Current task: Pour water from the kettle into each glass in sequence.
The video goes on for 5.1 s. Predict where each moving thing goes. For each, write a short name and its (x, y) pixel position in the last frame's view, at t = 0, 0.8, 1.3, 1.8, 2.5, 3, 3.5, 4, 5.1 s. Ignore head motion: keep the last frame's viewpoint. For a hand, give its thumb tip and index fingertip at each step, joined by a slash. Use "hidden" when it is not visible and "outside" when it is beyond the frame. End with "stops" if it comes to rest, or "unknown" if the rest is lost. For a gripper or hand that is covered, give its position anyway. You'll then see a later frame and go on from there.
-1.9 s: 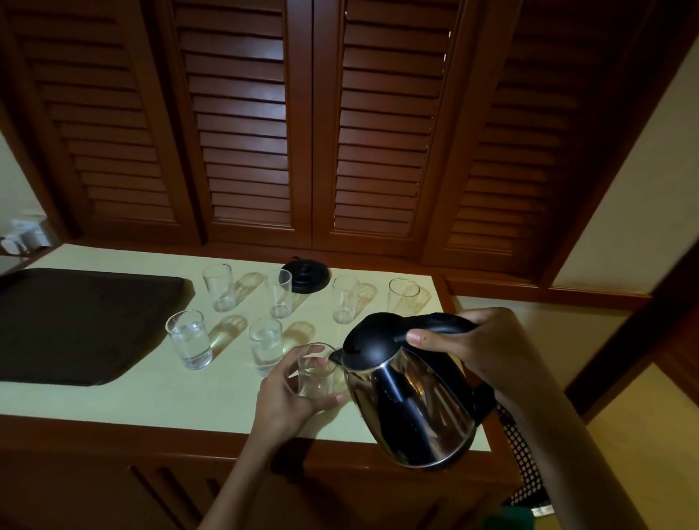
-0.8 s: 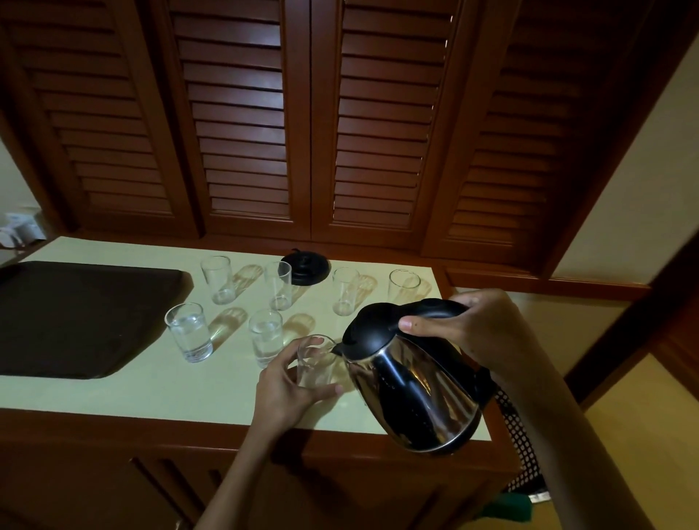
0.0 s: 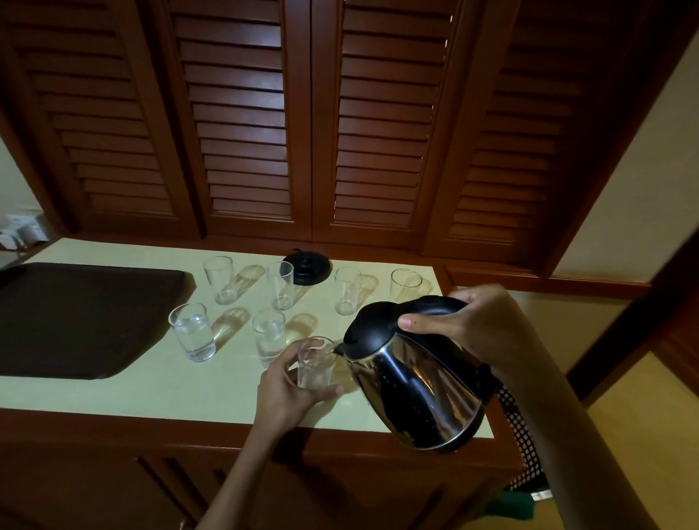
steel kettle with black lid and handle: (413, 375) (410, 379) (412, 380) (416, 378) (448, 374) (491, 387) (523, 393) (502, 391) (413, 389)
clear drinking glass: (317, 364) (313, 365) (315, 365) (325, 357) (340, 339) stops
clear drinking glass: hidden hidden hidden hidden hidden (412, 341) (416, 338) (398, 358) (315, 385)
left hand: (345, 394)/(321, 347) (343, 395)/(318, 349) (342, 396)/(321, 350) (350, 385)/(330, 342) (369, 355)/(339, 319) (405, 419)/(388, 380) (443, 358)/(411, 309) (421, 387)/(400, 334) (340, 421)/(316, 363)
right hand: (399, 328)/(433, 335) (402, 331)/(441, 339) (398, 330)/(429, 336) (427, 330)/(447, 336) (473, 335)/(484, 342) (524, 351)/(532, 354) (558, 353)/(573, 370) (534, 349)/(546, 360) (416, 351)/(425, 344)

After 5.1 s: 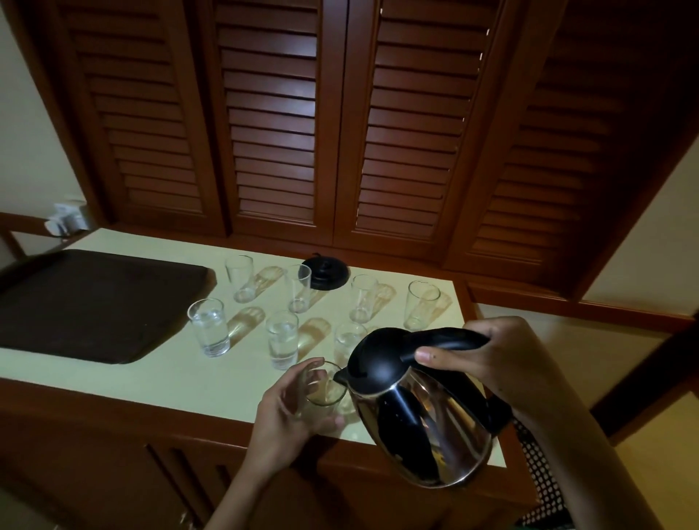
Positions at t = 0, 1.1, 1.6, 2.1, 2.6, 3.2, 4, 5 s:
steel kettle with black lid and handle: (421, 407) (425, 394) (426, 399) (422, 400) (425, 399) (433, 402) (472, 406) (528, 395)
clear drinking glass: (322, 391) (325, 390) (323, 393) (320, 395) (319, 396) (325, 394) (369, 389) (436, 352)
left hand: (344, 431)/(325, 369) (344, 429)/(327, 367) (344, 430)/(328, 369) (338, 432)/(324, 371) (342, 430)/(322, 367) (347, 428)/(329, 366) (386, 426)/(369, 364) (413, 383)/(403, 311)
right hand: (426, 367)/(437, 360) (407, 349)/(433, 352) (411, 353)/(434, 354) (401, 355)/(430, 353) (398, 352)/(436, 351) (410, 360)/(444, 358) (504, 355)/(524, 374) (563, 354)/(588, 374)

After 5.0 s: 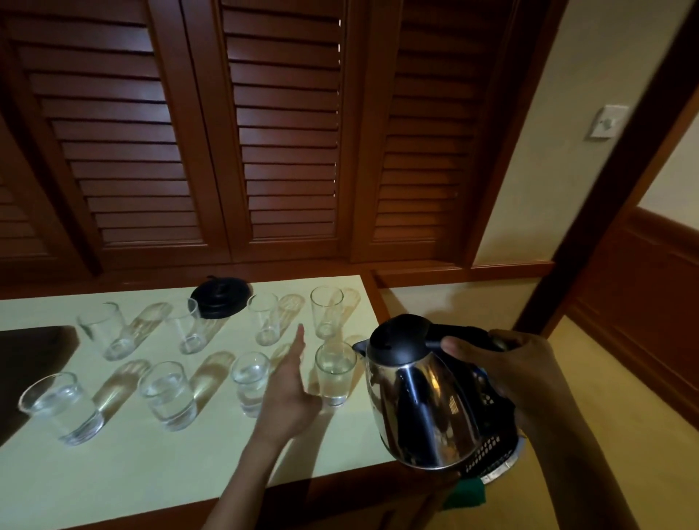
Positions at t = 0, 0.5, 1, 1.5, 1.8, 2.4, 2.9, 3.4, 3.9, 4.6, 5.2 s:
steel kettle with black lid and handle: (423, 392) (426, 386) (428, 382) (425, 385) (398, 419) (328, 481) (309, 477) (303, 466) (309, 451) stops
clear drinking glass: (328, 311) (328, 311) (329, 307) (318, 284) (261, 342) (206, 475) (208, 485) (208, 481) (206, 476) stops
left hand: (326, 400)/(303, 327) (344, 323)/(307, 284) (349, 318)/(327, 289) (337, 306)/(324, 263) (293, 368)/(271, 307) (247, 506)/(223, 430) (248, 520)/(224, 440) (247, 514)/(223, 442) (247, 506)/(222, 435) stops
right hand: (445, 344)/(469, 356) (450, 339)/(461, 349) (447, 338)/(460, 349) (454, 338)/(463, 345) (427, 364)/(442, 368) (352, 418)/(382, 424) (297, 434)/(333, 406) (274, 444)/(323, 398) (278, 412)/(322, 388) (272, 417)/(321, 388) (265, 417)/(318, 395)

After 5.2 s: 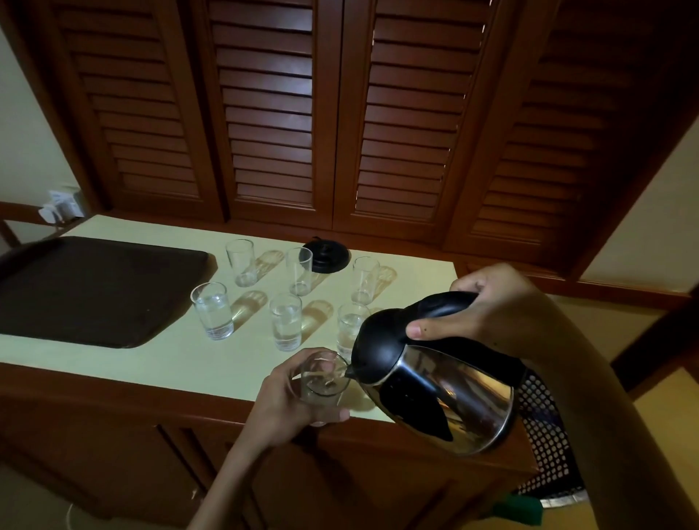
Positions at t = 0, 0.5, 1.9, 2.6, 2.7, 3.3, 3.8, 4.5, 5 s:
steel kettle with black lid and handle: (433, 376) (431, 373) (453, 392) (530, 379) (534, 379) (552, 364) (534, 355) (492, 349) (491, 347)
clear drinking glass: (323, 384) (325, 381) (338, 386) (418, 270) (433, 263) (432, 276) stops
left hand: (348, 417)/(333, 360) (353, 410)/(335, 356) (362, 418)/(348, 362) (433, 297)/(417, 250) (448, 285)/(429, 245) (446, 291)/(430, 266) (433, 298)/(413, 248) (371, 301)/(366, 266) (372, 291)/(374, 265)
right hand: (406, 333)/(442, 334) (404, 329)/(431, 326) (450, 349)/(474, 347) (575, 331)/(593, 354) (579, 330)/(592, 350) (595, 322)/(622, 350) (576, 313)/(594, 340) (542, 302)/(547, 330) (536, 308)/(540, 325)

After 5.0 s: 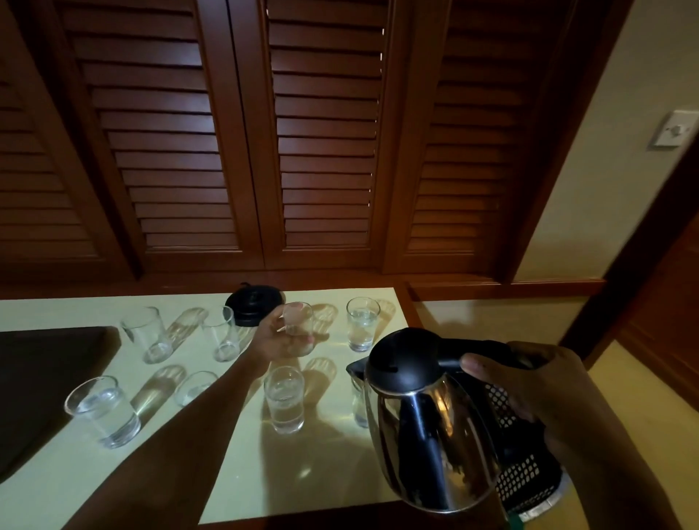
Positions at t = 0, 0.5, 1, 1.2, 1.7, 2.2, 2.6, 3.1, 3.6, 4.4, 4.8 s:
steel kettle with black lid and handle: (430, 419) (417, 414) (385, 455) (368, 481) (355, 494) (356, 492) (358, 481) stops
clear drinking glass: (297, 327) (299, 307) (247, 398) (240, 443) (244, 484) (252, 494) (256, 488) (258, 484) (260, 479) stops
left hand: (307, 344)/(306, 313) (311, 327)/(305, 289) (267, 432)/(259, 368) (261, 482)/(252, 415) (264, 516)/(251, 440) (271, 526)/(264, 449) (276, 518)/(267, 446) (275, 515)/(269, 446) (277, 509)/(270, 443) (281, 511)/(272, 444) (283, 510)/(273, 441)
right hand: (469, 368)/(478, 377) (452, 356)/(471, 369) (448, 411)/(456, 397) (423, 436)/(431, 412) (352, 428)/(390, 423) (328, 456)/(372, 418) (322, 434)/(370, 407) (317, 446)/(364, 414) (312, 433)/(355, 406) (309, 444)/(347, 408) (302, 464)/(356, 403)

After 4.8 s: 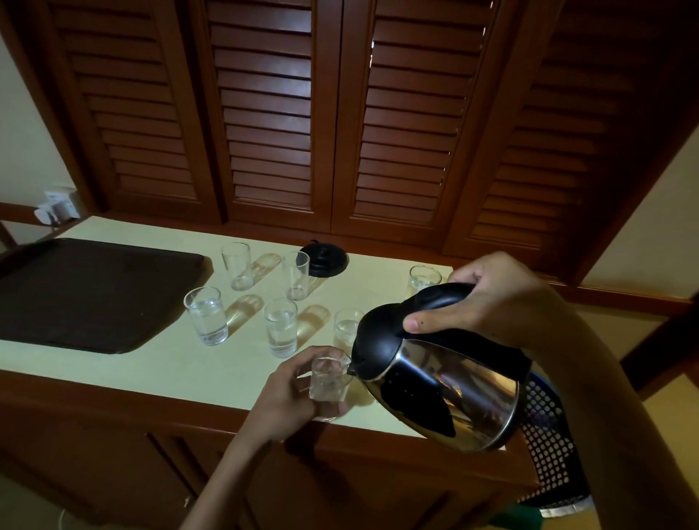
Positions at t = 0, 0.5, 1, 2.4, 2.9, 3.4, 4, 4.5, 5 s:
steel kettle with black lid and handle: (435, 369) (438, 368) (442, 369) (496, 352) (497, 352) (491, 347) (424, 329) (398, 320) (394, 321)
clear drinking glass: (330, 384) (331, 385) (333, 386) (368, 257) (358, 280) stops
left hand: (345, 411)/(342, 359) (348, 413)/(344, 360) (351, 414)/(345, 361) (379, 278)/(368, 243) (372, 292)/(358, 268) (360, 301)/(354, 258) (305, 294)/(287, 257) (295, 291)/(299, 263) (301, 285)/(300, 249)
right hand: (403, 336)/(432, 325) (408, 329)/(441, 327) (409, 325)/(435, 320) (537, 293)/(565, 318) (548, 294)/(556, 323) (543, 292)/(548, 321) (460, 274)/(485, 304) (427, 272)/(455, 296) (424, 272)/(444, 296)

